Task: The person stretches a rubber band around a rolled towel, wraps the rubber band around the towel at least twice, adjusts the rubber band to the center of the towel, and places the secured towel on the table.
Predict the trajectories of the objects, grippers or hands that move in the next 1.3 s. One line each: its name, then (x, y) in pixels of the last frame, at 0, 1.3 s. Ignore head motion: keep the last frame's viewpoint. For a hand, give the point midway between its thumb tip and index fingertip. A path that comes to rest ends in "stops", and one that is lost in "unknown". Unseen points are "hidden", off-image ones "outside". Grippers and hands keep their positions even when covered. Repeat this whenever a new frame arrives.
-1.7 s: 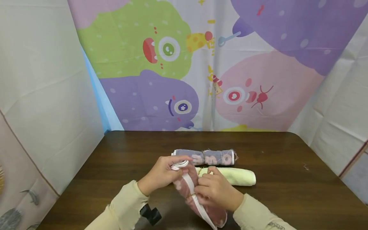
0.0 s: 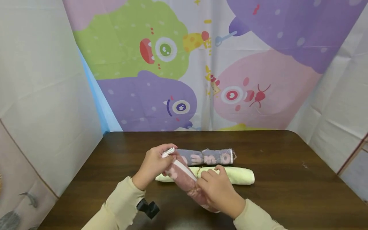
pink rolled towel: (193, 184) (205, 191)
tan rubber band: (194, 186) (206, 191)
left hand: (175, 152) (173, 187)
right hand: (195, 184) (226, 176)

